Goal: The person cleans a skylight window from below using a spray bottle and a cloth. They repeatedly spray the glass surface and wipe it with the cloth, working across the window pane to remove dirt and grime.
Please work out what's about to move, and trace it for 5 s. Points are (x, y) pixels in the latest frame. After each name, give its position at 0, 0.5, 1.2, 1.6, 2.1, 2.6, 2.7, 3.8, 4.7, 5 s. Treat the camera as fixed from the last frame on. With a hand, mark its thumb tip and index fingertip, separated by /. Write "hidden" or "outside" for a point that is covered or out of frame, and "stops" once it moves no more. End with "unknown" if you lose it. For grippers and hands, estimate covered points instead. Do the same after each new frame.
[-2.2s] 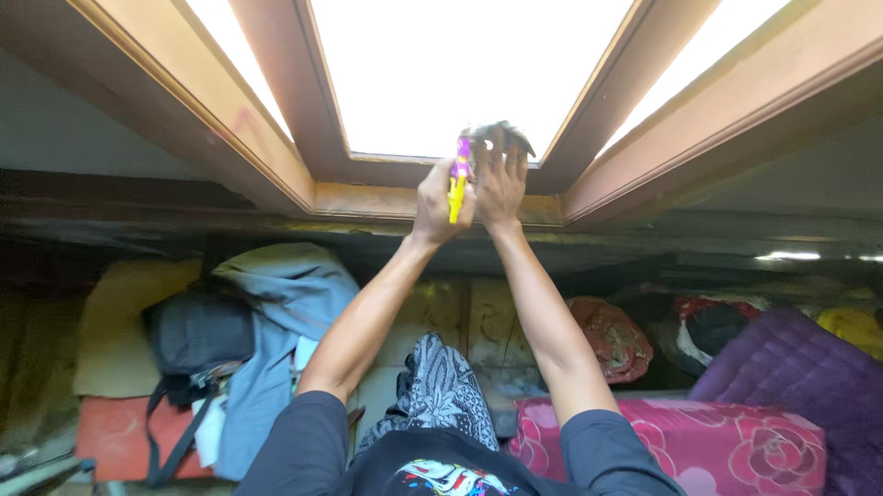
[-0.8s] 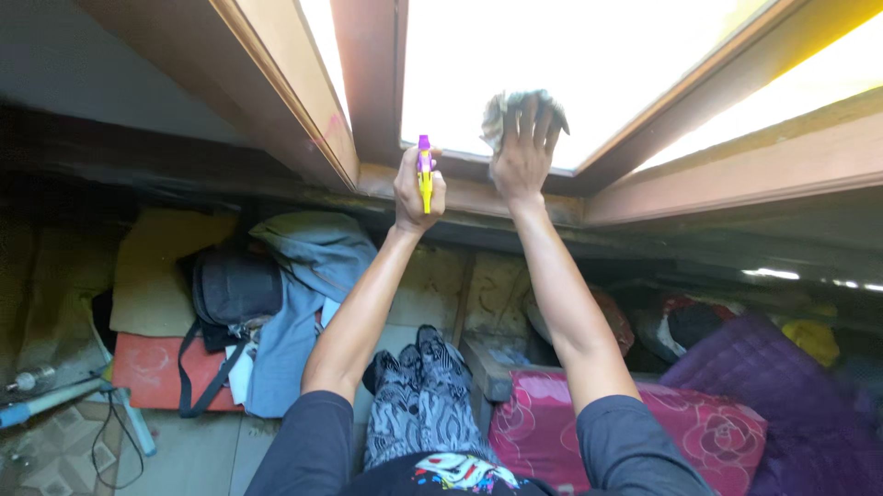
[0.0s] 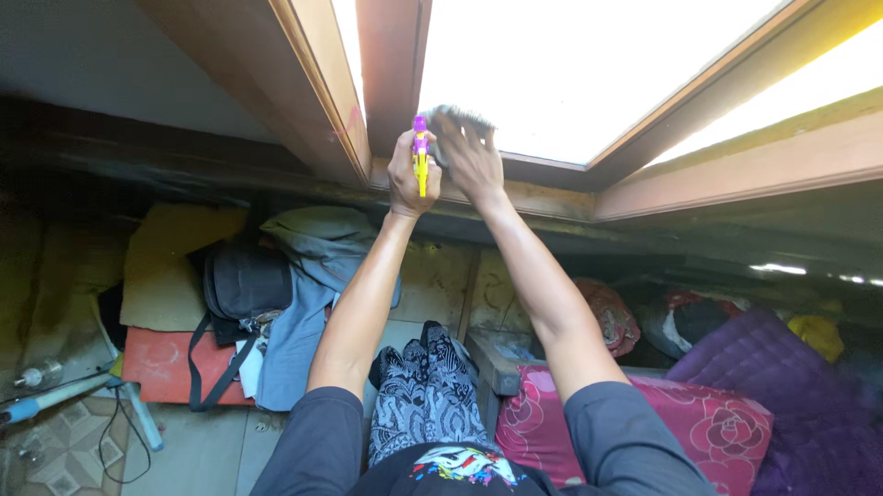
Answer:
spray bottle with yellow and purple nozzle: (421, 165) (421, 161) (419, 162) (420, 167) (418, 167) (438, 166) (450, 168) (477, 154) (487, 162) (498, 161)
brown patterned cloth: (459, 130) (459, 124) (463, 64) (472, 91) (453, 140) (541, 180) (538, 181) (555, 153) (604, 144) (572, 146)
left hand: (427, 161)/(425, 134) (427, 156)/(424, 128) (428, 155)/(423, 128) (430, 161)/(424, 134) (428, 161)/(424, 133) (450, 162)/(446, 135) (462, 163)/(459, 138) (489, 154)/(488, 129) (497, 157)/(501, 134) (506, 158)/(509, 135)
right hand: (453, 149)/(440, 125) (451, 145)/(438, 113) (453, 93)/(452, 54) (465, 115)/(458, 80) (456, 161)/(437, 135) (550, 182)/(571, 161) (533, 175)/(563, 161) (521, 163)/(552, 136) (581, 131)/(632, 122) (553, 152)/(570, 129)

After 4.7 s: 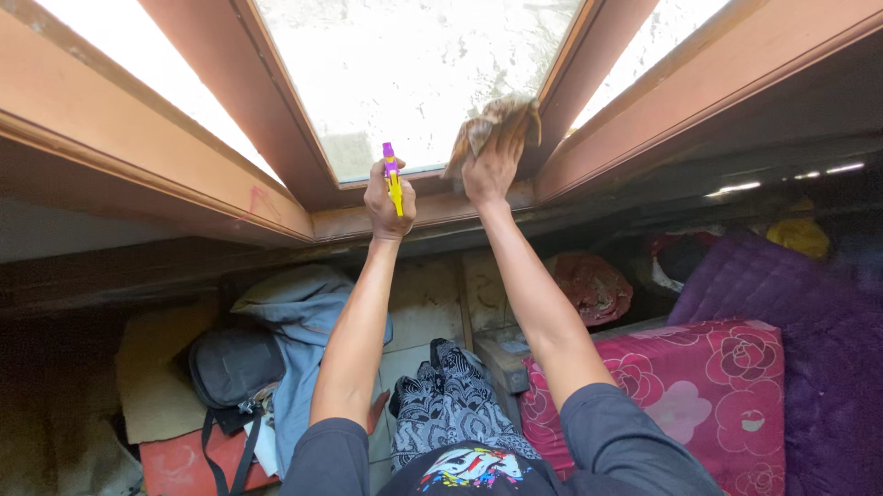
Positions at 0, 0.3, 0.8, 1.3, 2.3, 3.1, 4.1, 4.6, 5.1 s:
spray bottle with yellow and purple nozzle: (395, 187) (403, 184) (403, 186) (404, 184) (402, 187) (335, 199) (331, 204) (315, 215) (310, 220)
brown patterned cloth: (495, 134) (474, 144) (472, 145) (469, 132) (454, 129) (403, 126) (371, 168) (380, 103) (360, 115)
left hand: (403, 180)/(396, 159) (410, 178)/(403, 157) (411, 180)/(403, 158) (412, 178)/(402, 156) (408, 180)/(400, 157) (342, 193)/(333, 171) (339, 197)/(324, 175) (319, 205)/(309, 185) (319, 214)/(317, 195)
right hand: (471, 130)/(511, 106) (460, 155)/(467, 130) (456, 154)/(460, 130) (445, 139)/(451, 120) (434, 140)/(434, 116) (387, 153)/(385, 128) (378, 192)/(349, 171) (355, 120)/(359, 87) (345, 133)/(345, 110)

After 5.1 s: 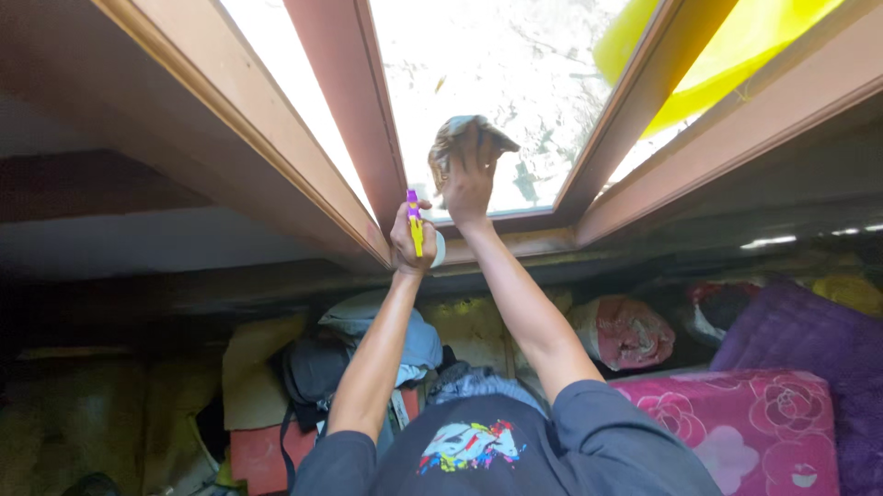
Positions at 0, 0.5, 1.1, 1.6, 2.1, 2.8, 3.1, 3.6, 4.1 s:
spray bottle with yellow and purple nozzle: (417, 231) (440, 225) (452, 203) (454, 204) (452, 206) (446, 205) (444, 206) (441, 206) (460, 204)
brown patterned cloth: (466, 146) (499, 132) (484, 99) (518, 73) (461, 64) (448, 35) (455, 59) (432, 82) (462, 84)
left hand: (425, 228)/(425, 210) (448, 217)/(445, 197) (458, 192)/(458, 172) (458, 194)/(456, 170) (458, 196)/(455, 172) (453, 194)/(449, 171) (448, 195)/(447, 174) (446, 197)/(445, 177) (468, 194)/(467, 173)
right hand: (452, 161)/(455, 141) (465, 142)/(484, 114) (449, 121)/(462, 83) (486, 83)/(489, 76) (448, 75)/(443, 51) (437, 38)/(413, 6) (429, 49)/(416, 30) (416, 79)/(399, 62) (456, 69)/(436, 56)

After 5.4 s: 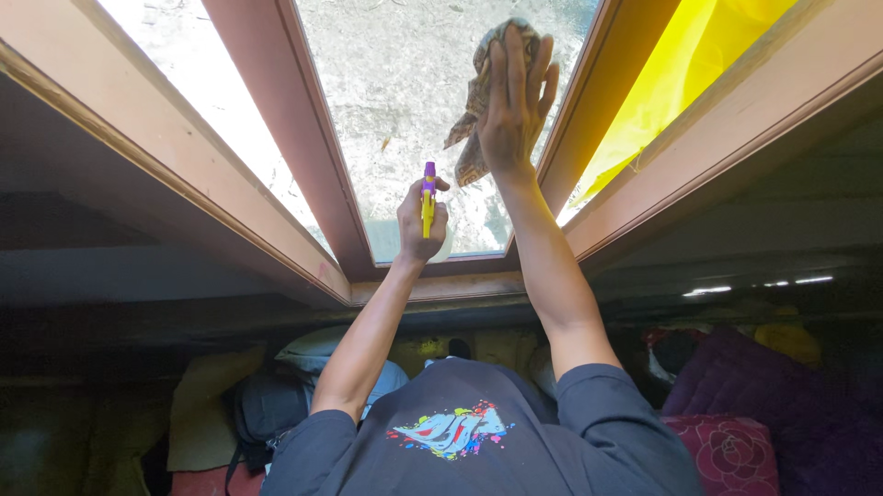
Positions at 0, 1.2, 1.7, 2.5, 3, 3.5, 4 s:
spray bottle with yellow and purple nozzle: (428, 211) (429, 202) (448, 191) (426, 174) (422, 172) (425, 174) (434, 173)
brown patterned cloth: (497, 87) (521, 83) (519, 71) (486, 57) (497, 51) (498, 40) (491, 58)
left hand: (437, 204)/(438, 183) (441, 196)/(442, 174) (456, 183)/(456, 158) (440, 166)/(440, 143) (436, 166)/(434, 141) (441, 170)/(441, 147) (449, 169)/(449, 145)
right hand: (487, 80)/(496, 48) (511, 84)/(536, 41) (513, 45)/(544, 1) (483, 49)/outside (489, 27)/outside (495, 13)/outside (490, 37)/outside

